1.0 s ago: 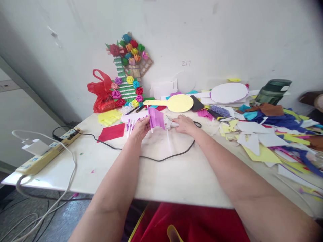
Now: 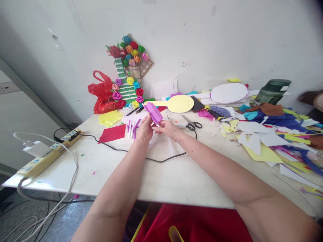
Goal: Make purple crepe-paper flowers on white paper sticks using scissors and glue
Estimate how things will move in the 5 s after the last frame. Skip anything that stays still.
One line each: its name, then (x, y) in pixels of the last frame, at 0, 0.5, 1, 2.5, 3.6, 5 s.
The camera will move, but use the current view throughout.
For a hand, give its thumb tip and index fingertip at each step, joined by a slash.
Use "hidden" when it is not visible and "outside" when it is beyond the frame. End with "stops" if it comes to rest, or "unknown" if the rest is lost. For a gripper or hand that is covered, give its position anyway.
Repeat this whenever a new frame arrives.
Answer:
right hand: (153, 128)/(153, 127) (156, 124)/(156, 120) (155, 123)/(159, 124) (155, 123)/(160, 125) (158, 125)/(162, 127) (157, 125)/(161, 128)

